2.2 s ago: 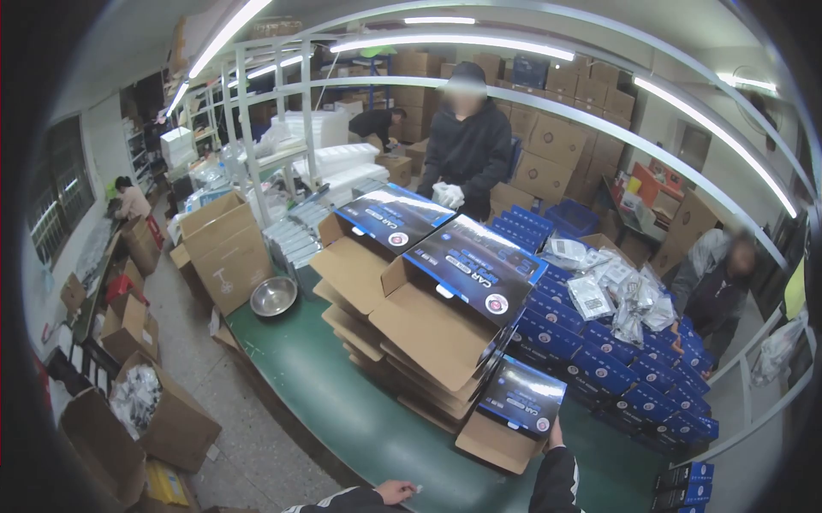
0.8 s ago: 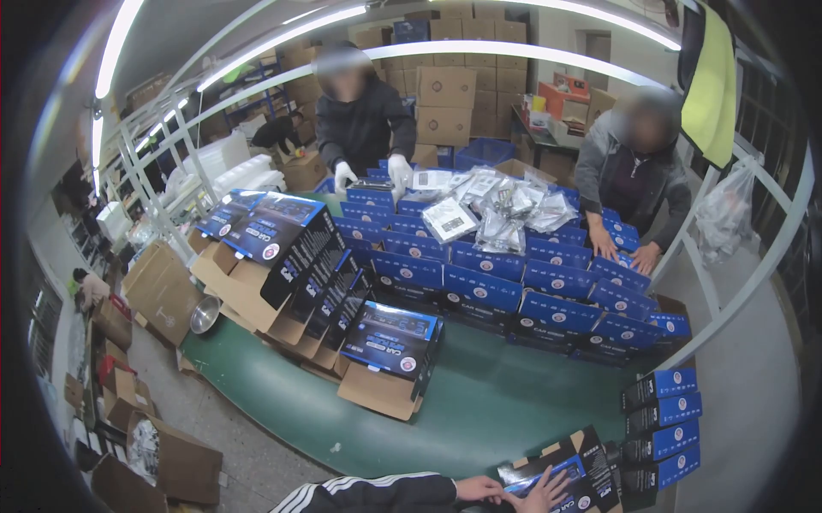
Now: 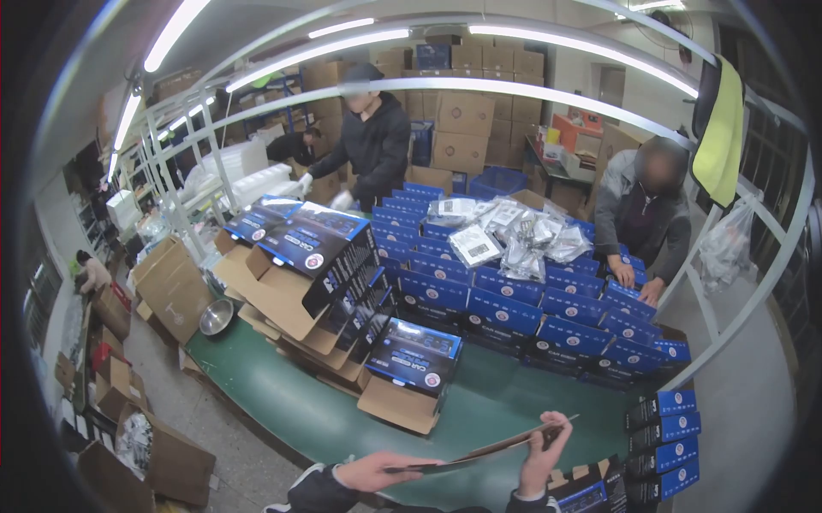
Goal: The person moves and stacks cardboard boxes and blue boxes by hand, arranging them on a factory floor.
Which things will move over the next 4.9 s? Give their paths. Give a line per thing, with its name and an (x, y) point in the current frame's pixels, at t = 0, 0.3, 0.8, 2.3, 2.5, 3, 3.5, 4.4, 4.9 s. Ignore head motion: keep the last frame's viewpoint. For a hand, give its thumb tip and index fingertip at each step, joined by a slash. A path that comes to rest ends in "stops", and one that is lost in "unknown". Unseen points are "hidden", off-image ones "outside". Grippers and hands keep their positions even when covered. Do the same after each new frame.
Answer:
blue printed cardboard box: (482, 453) (453, 442) (436, 428) (373, 453) (389, 449) (411, 357) stops
blue printed cardboard box: (588, 491) (588, 491) (588, 491) (588, 491) (588, 491) (588, 491) (578, 493) (510, 469) (464, 453)
left hand: (423, 477)/(442, 459) (403, 465)/(410, 451) (406, 454)/(344, 412) (356, 446)/(361, 449) (362, 431)/(365, 429) (348, 432)/(351, 430) (419, 447)/(426, 450) (432, 483)/(429, 482) (428, 472)/(435, 452)
right hand: (537, 430)/(556, 415) (513, 415)/(515, 407) (528, 441)/(483, 407) (404, 459)/(433, 438) (425, 482)/(468, 429) (462, 357)/(466, 354) (550, 507)/(582, 494) (565, 449)/(592, 432) (494, 391)/(503, 388)

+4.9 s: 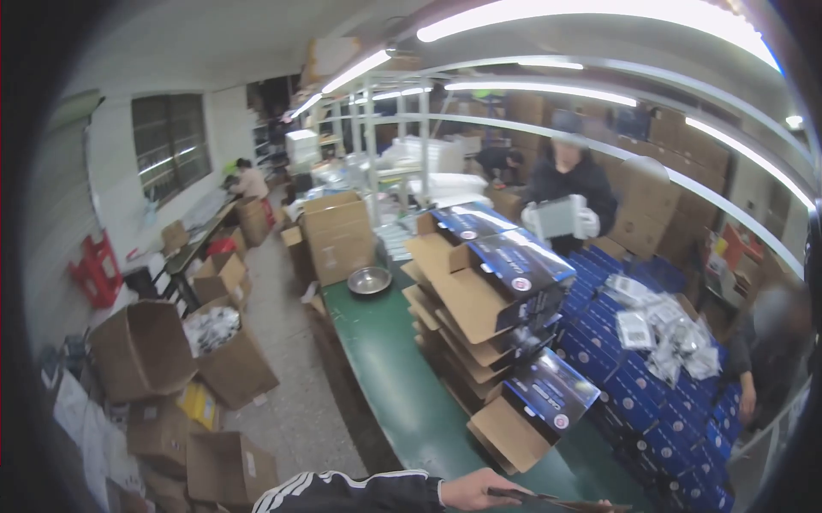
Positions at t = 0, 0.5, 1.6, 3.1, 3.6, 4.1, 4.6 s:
blue printed cardboard box: (552, 501) (557, 478) (531, 495) hidden hidden (462, 212) (462, 212)
left hand: (517, 504)/(532, 490) (516, 477)/(519, 439) (505, 469)/(512, 469) unknown
right hand: (603, 462)/(606, 464) (592, 512)/(613, 497) outside/(595, 491) unknown

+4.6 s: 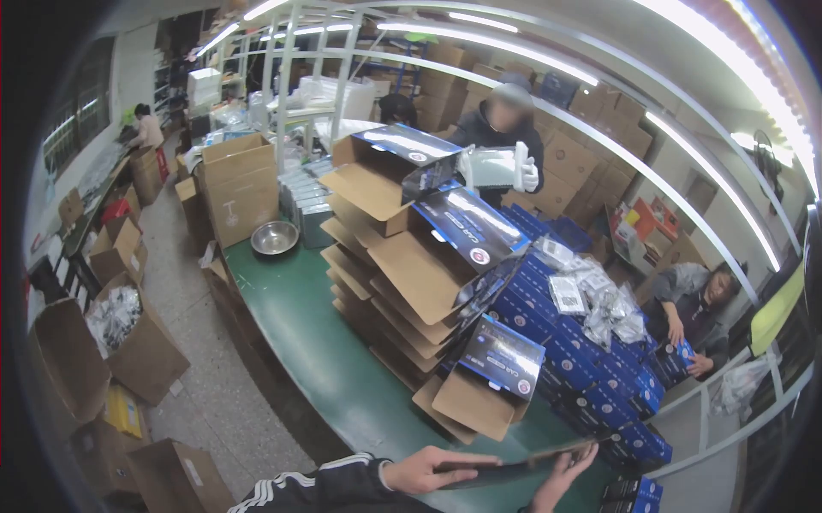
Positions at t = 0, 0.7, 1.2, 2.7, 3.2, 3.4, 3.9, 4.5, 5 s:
blue printed cardboard box: (520, 466) (519, 464) (493, 457) (472, 215) (465, 216) stops
blue printed cardboard box: hidden hidden hidden hidden hidden hidden (542, 458) (532, 466) (530, 475)
left hand: (475, 471)/(498, 452) (497, 464)/(480, 414) (468, 465)/(484, 452) (355, 384)/(358, 381) (387, 420)/(393, 419) (409, 427)/(416, 424) (520, 489)/(545, 466) (504, 470)/(505, 430) (514, 457)/(531, 445)
right hand: (553, 456)/(582, 441) (584, 490)/(576, 462) (547, 487)/(566, 461) (545, 232)/(544, 241) (601, 426)/(627, 431) (631, 401)/(654, 403) (540, 493)/(551, 484) (578, 498)/(582, 490) (568, 500)/(594, 471)

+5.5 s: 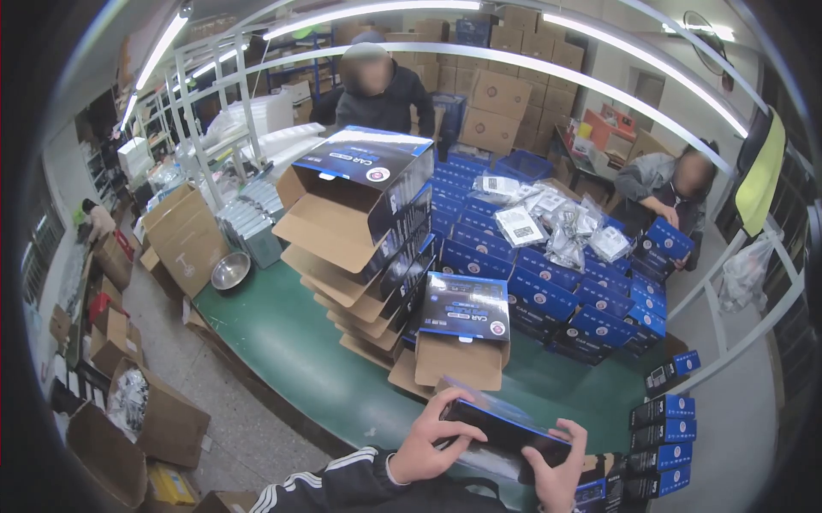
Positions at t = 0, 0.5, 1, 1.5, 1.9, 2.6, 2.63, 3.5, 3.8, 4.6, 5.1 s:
blue printed cardboard box: (501, 433) (546, 365) (447, 308) stops
blue printed cardboard box: hidden hidden hidden hidden (550, 453) (534, 448) (529, 448) (503, 450) (515, 452) (522, 430) (451, 280)
left hand: (473, 431)/(487, 436) (430, 397)/(415, 396) (393, 371)/(390, 371) unknown
right hand: (526, 451)/(560, 428) (599, 377)/(614, 365) (541, 335)/(543, 326) unknown

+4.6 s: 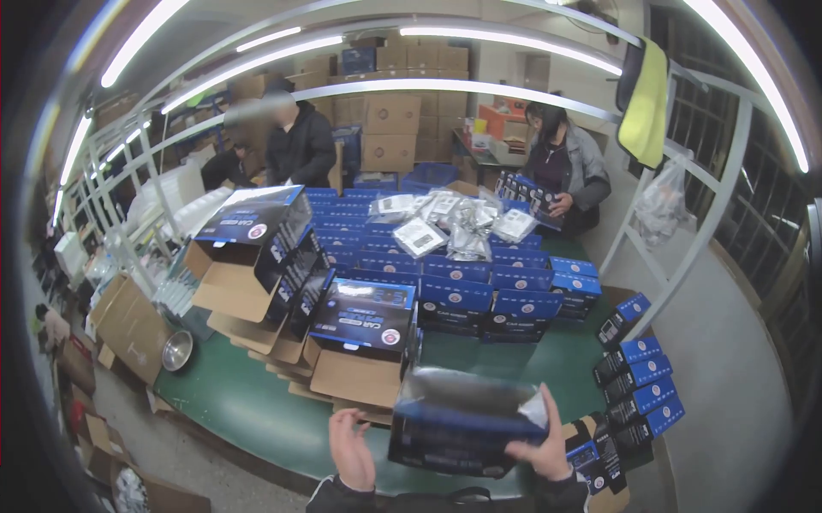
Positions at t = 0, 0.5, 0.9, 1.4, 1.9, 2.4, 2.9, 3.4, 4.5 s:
blue printed cardboard box: (465, 423) (357, 306) (357, 306) (357, 306) (357, 306) (357, 306) (357, 306) (357, 306) hidden
blue printed cardboard box: (595, 464) (595, 464) (574, 465) (544, 408) (507, 422) (491, 437) (496, 448) (479, 453) (342, 285)
left hand: (360, 421)/(363, 417) (375, 444)/(377, 443) (425, 442)/(428, 444) (488, 454)/(484, 429) (459, 454)/(414, 408) (436, 443)/(429, 408) (444, 436)/(447, 416) (453, 443)/(469, 445) (399, 437)/(409, 440)
right hand: (499, 451)/(532, 386) (480, 351)/(489, 336) (529, 478)/(562, 463) (555, 432)/(580, 408) (575, 435)/(564, 398) (540, 449)/(549, 413) (539, 453)/(546, 417) (506, 455)/(536, 426) (528, 468)/(568, 451)

